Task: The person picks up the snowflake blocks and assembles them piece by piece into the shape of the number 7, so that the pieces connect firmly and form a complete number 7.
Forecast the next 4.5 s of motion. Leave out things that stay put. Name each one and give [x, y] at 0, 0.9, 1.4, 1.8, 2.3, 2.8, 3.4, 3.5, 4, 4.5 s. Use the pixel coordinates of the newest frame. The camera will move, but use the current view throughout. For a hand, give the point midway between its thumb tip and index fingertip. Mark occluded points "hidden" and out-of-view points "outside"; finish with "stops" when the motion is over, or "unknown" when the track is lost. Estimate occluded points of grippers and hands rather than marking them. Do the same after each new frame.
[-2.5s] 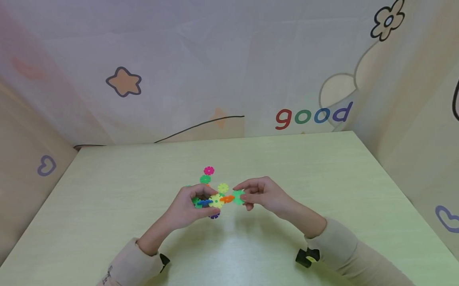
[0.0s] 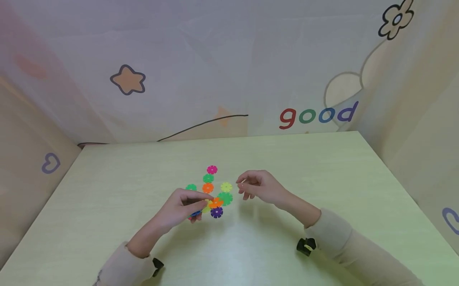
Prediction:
yellow snowflake block: [227, 188] [227, 188] [227, 188] [226, 187] [228, 185] [236, 180] [241, 183] [241, 183] [242, 187] [240, 189]
right hand: [239, 183] [230, 178] [229, 182] [231, 184] [234, 181] [237, 172] [242, 177] [242, 177] [244, 181] [242, 183]

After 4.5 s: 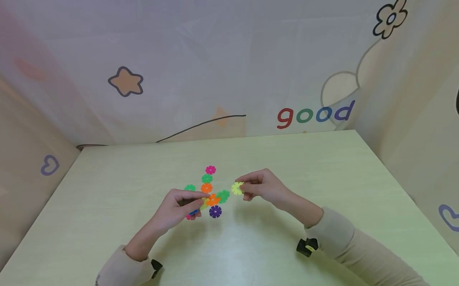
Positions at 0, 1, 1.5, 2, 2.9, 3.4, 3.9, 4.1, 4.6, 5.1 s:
green snowflake block: [224, 195] [223, 196] [222, 197] [222, 196] [216, 189] [218, 191] [218, 193] stops
yellow snowflake block: [237, 188] [233, 191] [231, 192] [231, 192] [224, 183] [226, 186] [227, 187] [228, 188] stops
left hand: [211, 195] [219, 197] [217, 198] [217, 198] [204, 181] [205, 183] [206, 184] [207, 185] stops

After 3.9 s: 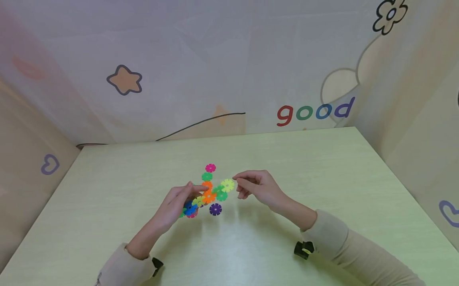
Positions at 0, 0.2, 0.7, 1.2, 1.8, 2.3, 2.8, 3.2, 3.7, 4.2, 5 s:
green snowflake block: [218, 191] [219, 191] [220, 192] [220, 193] [220, 194] [218, 195] [211, 191] [210, 191] [208, 192] [211, 193] [216, 197]
yellow snowflake block: [227, 185] [228, 186] [229, 187] [229, 189] [227, 187] [223, 186] [218, 183] [217, 184] [216, 185] [220, 188] [225, 192]
green snowflake block: [222, 196] [222, 196] [222, 196] [222, 196] [222, 196] [222, 196] [222, 196] [222, 196] [222, 194] [232, 188] [237, 188]
left hand: [206, 182] [207, 183] [207, 183] [209, 185] [219, 199] [219, 200] [212, 196] [210, 196] [207, 194] [209, 196] [212, 200]
right hand: [236, 179] [234, 179] [232, 181] [231, 181] [229, 179] [227, 177] [227, 177] [225, 189] [227, 192] [234, 186] [239, 184]

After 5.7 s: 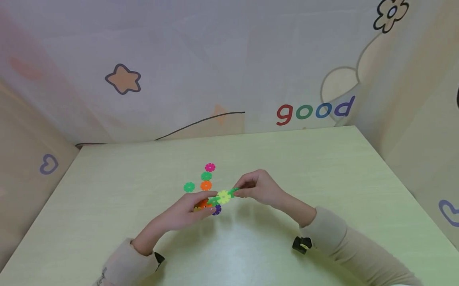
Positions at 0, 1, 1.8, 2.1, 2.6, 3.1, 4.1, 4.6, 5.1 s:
multicolored snowflake block chain: [204, 205] [203, 205] [189, 203] [188, 211] [188, 210] [189, 210] [197, 213] [201, 214] [203, 215]
green snowflake block: [214, 200] [211, 203] [197, 198] [190, 191] [189, 190] [190, 191] [200, 197] [206, 199] [208, 200]
yellow snowflake block: [224, 197] [221, 200] [206, 193] [198, 188] [198, 188] [199, 189] [207, 192] [212, 192] [215, 195]
green snowflake block: [233, 191] [228, 196] [214, 187] [204, 180] [203, 180] [204, 180] [212, 182] [217, 184] [222, 187]
purple snowflake block: [216, 210] [216, 210] [216, 210] [216, 210] [216, 210] [216, 209] [229, 191] [233, 183] [233, 177]
left hand: [221, 198] [223, 202] [210, 196] [206, 190] [204, 187] [206, 189] [212, 192] [217, 192] [220, 193]
right hand: [236, 191] [231, 194] [230, 190] [226, 194] [219, 200] [220, 205] [232, 188] [236, 179] [236, 174]

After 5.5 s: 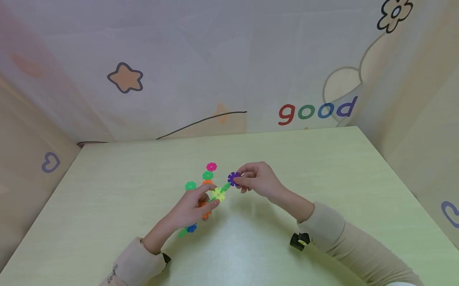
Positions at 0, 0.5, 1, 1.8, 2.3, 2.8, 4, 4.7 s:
multicolored snowflake block chain: [205, 215] [209, 200] [212, 199] [203, 199] [198, 202] [197, 202] [193, 201] [176, 202]
yellow snowflake block: [219, 195] [214, 196] [214, 198] [205, 198] [201, 200] [200, 199] [195, 198] [188, 189]
green snowflake block: [225, 188] [224, 191] [223, 193] [213, 191] [208, 190] [207, 192] [204, 190] [195, 180]
purple snowflake block: [235, 179] [232, 184] [232, 189] [222, 186] [216, 185] [215, 186] [212, 184] [203, 173]
pink snowflake block: [212, 167] [212, 167] [212, 167] [212, 167] [212, 167] [212, 167] [212, 168] [225, 164]
left hand: [223, 193] [226, 191] [227, 193] [216, 192] [211, 191] [209, 192] [206, 190] [199, 180]
right hand: [236, 176] [235, 182] [235, 184] [233, 172] [224, 162] [216, 160] [216, 166] [225, 163]

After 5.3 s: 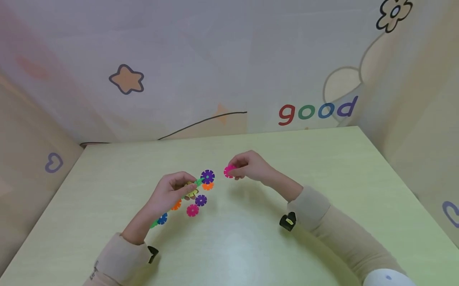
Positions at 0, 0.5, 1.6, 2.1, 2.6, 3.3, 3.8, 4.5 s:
multicolored snowflake block chain: [177, 204] [184, 212] [191, 217] [200, 218] [220, 224] [236, 226] [244, 226] [246, 228]
green snowflake block: hidden hidden hidden [207, 209] [222, 214] [236, 216] [243, 217] [243, 218]
yellow snowflake block: [191, 192] [200, 199] [204, 206] [213, 202] [226, 203] [237, 205] [242, 207] [242, 208]
green snowflake block: [199, 182] [208, 191] [215, 197] [220, 193] [228, 193] [236, 195] [240, 196] [240, 199]
purple snowflake block: [207, 176] [217, 187] [223, 193] [226, 185] [231, 183] [237, 184] [238, 186] [238, 187]
pink snowflake block: [229, 171] [234, 177] [232, 186] [233, 176] [233, 174] [235, 174] stops
left hand: [202, 182] [211, 191] [216, 197] [221, 191] [230, 193] [209, 188] [196, 181] [197, 183]
right hand: [230, 169] [235, 176] [232, 187] [235, 176] [234, 172] [235, 173] stops

